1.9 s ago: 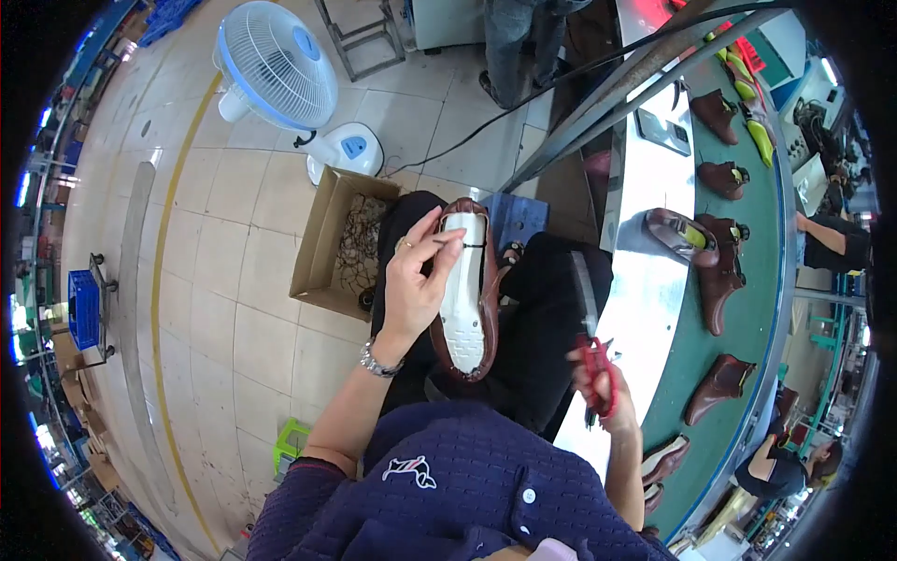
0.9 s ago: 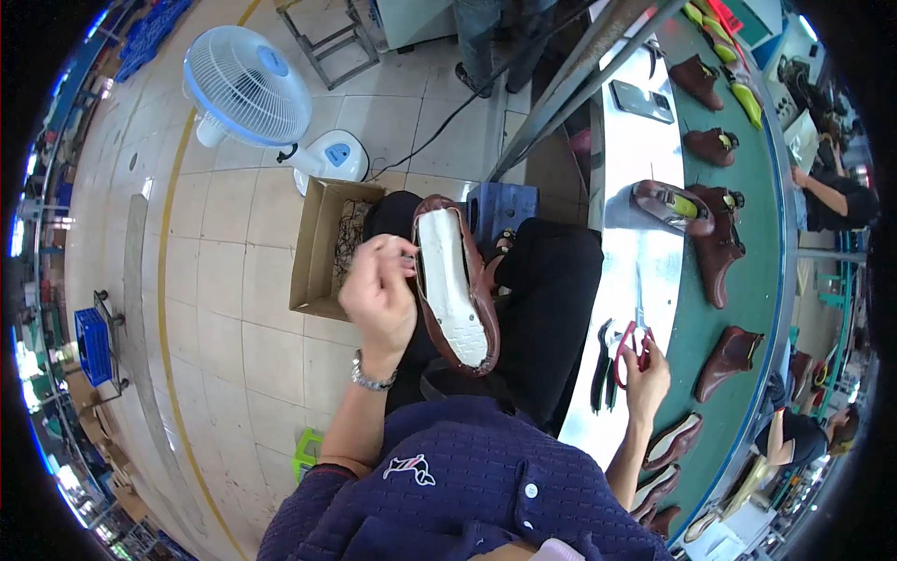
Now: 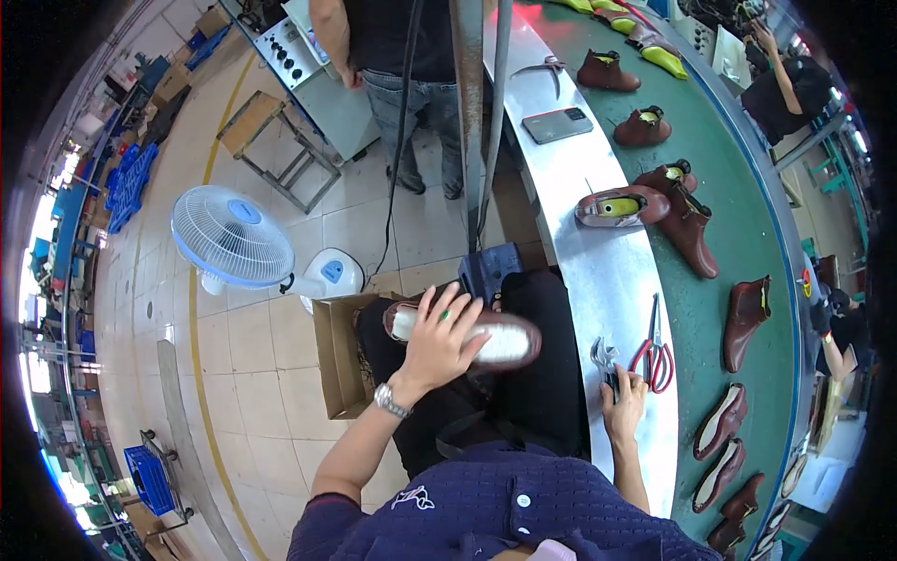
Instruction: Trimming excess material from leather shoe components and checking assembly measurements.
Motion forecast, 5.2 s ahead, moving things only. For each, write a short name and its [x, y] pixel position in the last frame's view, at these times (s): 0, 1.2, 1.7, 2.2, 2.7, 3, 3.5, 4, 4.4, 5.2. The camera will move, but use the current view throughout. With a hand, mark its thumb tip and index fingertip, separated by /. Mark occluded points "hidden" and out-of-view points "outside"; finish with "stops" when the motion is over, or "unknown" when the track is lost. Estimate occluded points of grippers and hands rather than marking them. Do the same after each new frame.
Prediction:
brown leather shoe with white insole: [469, 338] [460, 299] [452, 297] [446, 296] [444, 298] [445, 292] [447, 287] [444, 291] [443, 291] [443, 282]
green-handled lasting pliers: [608, 367] [507, 301] [490, 245] [493, 243] [491, 271] [478, 271] [468, 273] [484, 314] [466, 283] [438, 285]
left hand: [484, 337]/[479, 304] [479, 321]/[462, 274] [484, 315]/[466, 271] [480, 311]/[461, 271] [480, 312]/[462, 271] [478, 309]/[461, 273] [481, 304]/[462, 276] [441, 291]/[420, 242] [444, 319]/[430, 279] [449, 315]/[428, 278]
right hand: [604, 389]/[621, 367] [516, 327]/[510, 284] [510, 276]/[501, 230] [511, 272]/[505, 220] [508, 280]/[495, 232] [504, 286]/[482, 243] [494, 287]/[478, 239] [480, 330]/[472, 297] [488, 312]/[461, 262] [471, 301]/[446, 251]

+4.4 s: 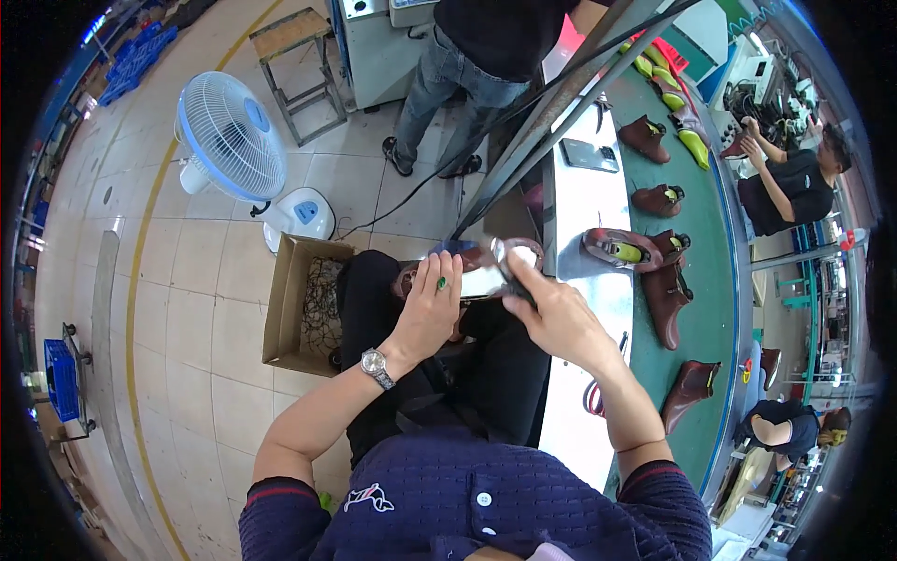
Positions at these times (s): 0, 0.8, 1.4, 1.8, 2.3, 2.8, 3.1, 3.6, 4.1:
brown leather shoe with white insole: [472, 275] [477, 266] [478, 259] [466, 290] [407, 327] [425, 330] [420, 317] [415, 347] [425, 322]
green-handled lasting pliers: [510, 278] [476, 268] [453, 262] [518, 258] [441, 341] [429, 348] [425, 336] [377, 283] [422, 266]
left hand: [448, 300]/[453, 258] [455, 298]/[452, 256] [431, 301]/[432, 250] [430, 320]/[434, 260] [382, 335]/[380, 328] [408, 350]/[400, 321] [401, 295]/[418, 279] [409, 315]/[408, 290] [417, 291]/[415, 265]
right hand: [509, 310]/[502, 254] [489, 293]/[487, 238] [466, 294]/[468, 242] [526, 284]/[523, 244] [463, 369]/[440, 323] [455, 372]/[424, 327] [450, 362]/[425, 312] [412, 308]/[371, 255] [449, 293]/[425, 255]

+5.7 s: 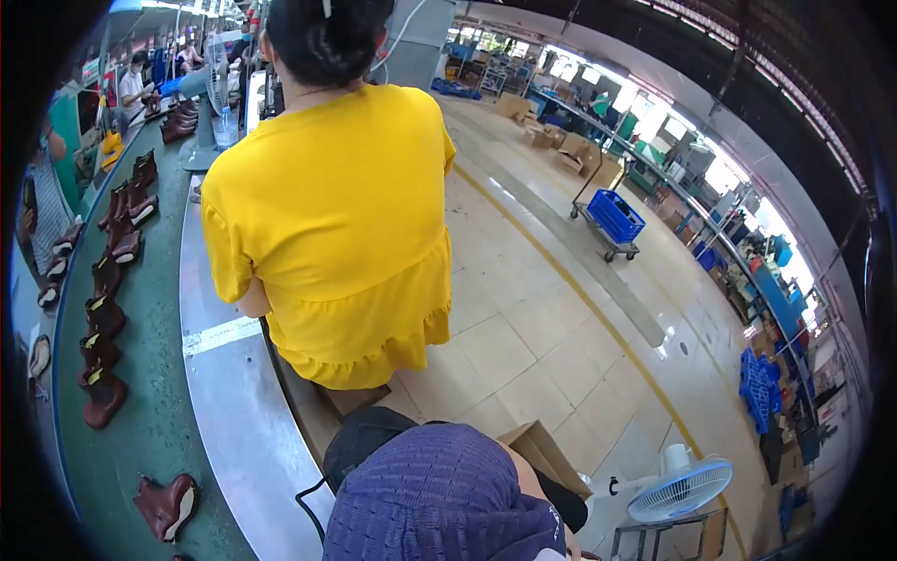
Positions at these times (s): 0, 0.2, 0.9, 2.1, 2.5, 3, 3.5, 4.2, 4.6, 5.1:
brown leather shoe with white insole: hidden hidden outside [543, 556] [541, 556] [542, 555] [547, 555] stops
green-handled lasting pliers: hidden hidden hidden outside outside [597, 559] outside outside outside [594, 552]
left hand: [589, 532]/[582, 545] [587, 536]/[580, 548] outside [566, 560]/outside outside outside [566, 559]/outside [567, 558]/outside outside [553, 555]/[559, 560]
right hand: outside outside outside outside outside outside/[612, 560] outside outside outside outside/[611, 551]

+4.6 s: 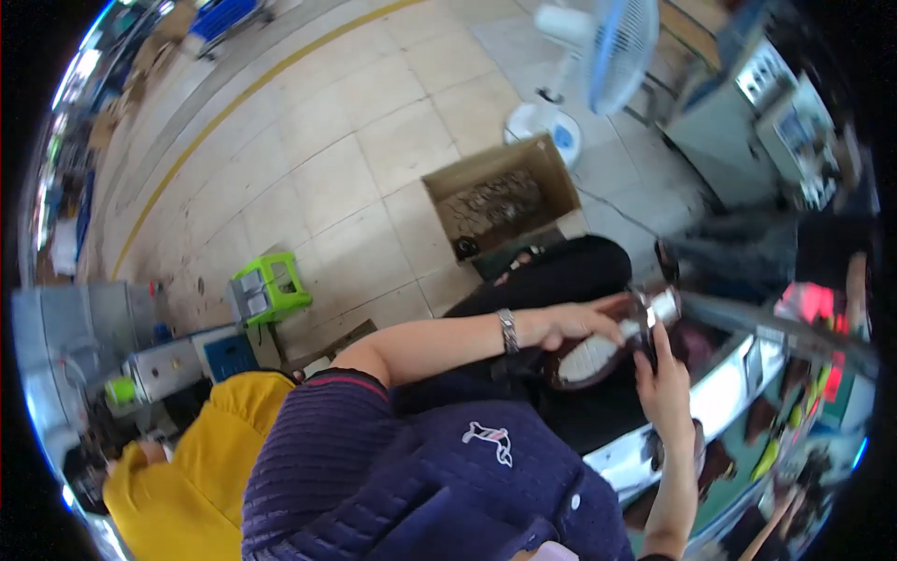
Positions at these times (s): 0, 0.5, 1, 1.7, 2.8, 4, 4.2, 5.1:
brown leather shoe with white insole: [611, 341] [612, 335] [616, 334] [629, 334] [620, 334] [596, 352] [628, 320] [616, 340]
green-handled lasting pliers: [646, 330] [646, 325] [606, 362] [671, 322] [644, 352] [508, 219] [423, 290] [624, 305]
left hand: [625, 344]/[640, 304] [608, 353]/[624, 304] [598, 316]/[609, 307] [630, 323]/[640, 300] [615, 317]/[623, 295] [616, 327]/[626, 313] [615, 324]/[627, 297] [606, 340]/[606, 326]
right hand: [643, 362]/[655, 318] [636, 361]/[666, 304] [634, 399]/[603, 350] [657, 351]/[677, 312] [629, 373]/[643, 343] [506, 223]/[500, 225] [417, 302]/[413, 297] [653, 276]/[614, 285]

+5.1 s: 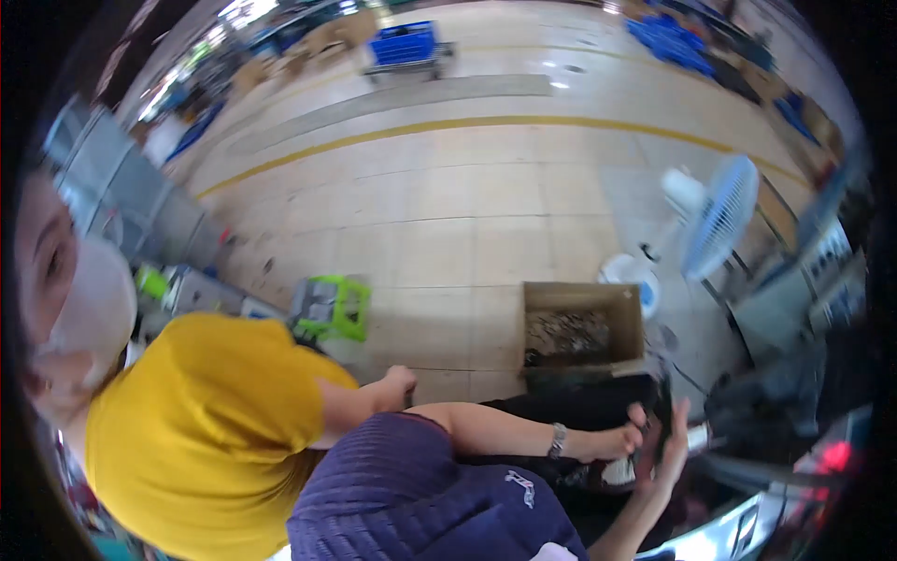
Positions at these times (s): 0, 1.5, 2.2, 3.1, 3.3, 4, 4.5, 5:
brown leather shoe with white insole: [638, 460] [659, 450] [649, 456] [642, 460] [641, 460] [644, 460] [649, 461] [670, 448]
green-handled lasting pliers: [662, 418] [655, 418] [631, 404] [680, 423] [679, 422] [670, 428] [672, 433] [486, 402]
left hand: [629, 458]/[633, 447] [643, 446]/[660, 435] [632, 447]/[644, 442] [658, 441]/[670, 424] [658, 439]/[670, 424] [658, 439]/[670, 427] [656, 443]/[669, 430] [656, 474]/[678, 447]
right hand: [689, 399]/[659, 401] [667, 423]/[649, 424] [644, 431]/[642, 402] [694, 432]/[667, 445] [688, 443]/[671, 436] [669, 466]/[675, 441] [671, 457]/[671, 437] [505, 445]/[481, 376]

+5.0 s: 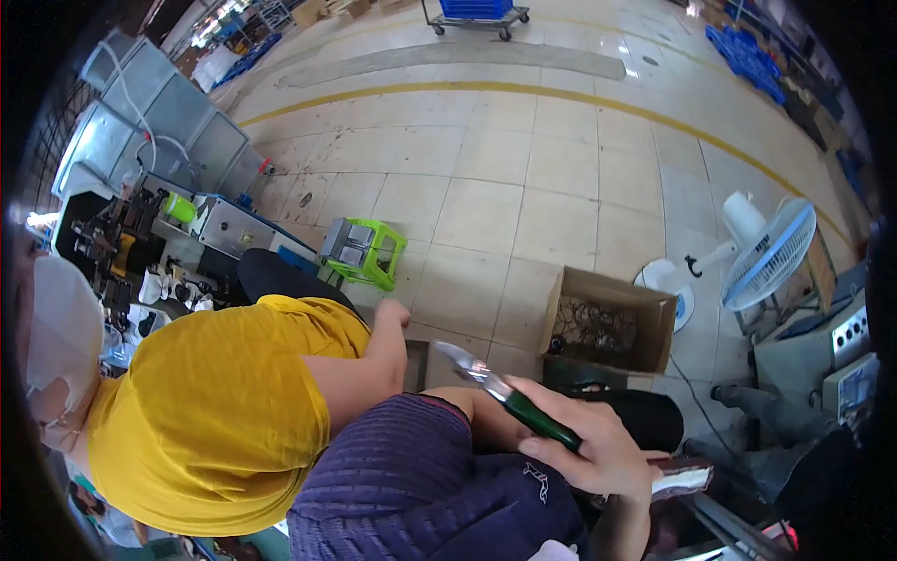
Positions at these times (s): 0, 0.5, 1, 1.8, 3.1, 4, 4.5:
brown leather shoe with white insole: [670, 480] [646, 483] [653, 488] [651, 485] [649, 478] [656, 479] [644, 473]
green-handled lasting pliers: [516, 403] [665, 480] [678, 501] [680, 497] [647, 507] [630, 487] outside
left hand: [649, 502]/[677, 481] [657, 478]/[670, 468] [661, 477]/[676, 464] [663, 474]/[673, 464] [649, 451]/[652, 463] [611, 496]/[615, 495] [661, 488]/[663, 467]
right hand: [523, 450]/[517, 376] [644, 511]/[666, 464] [685, 502]/[690, 479] [669, 497]/[680, 491] [631, 528]/[668, 492] [620, 531]/[639, 481] outside

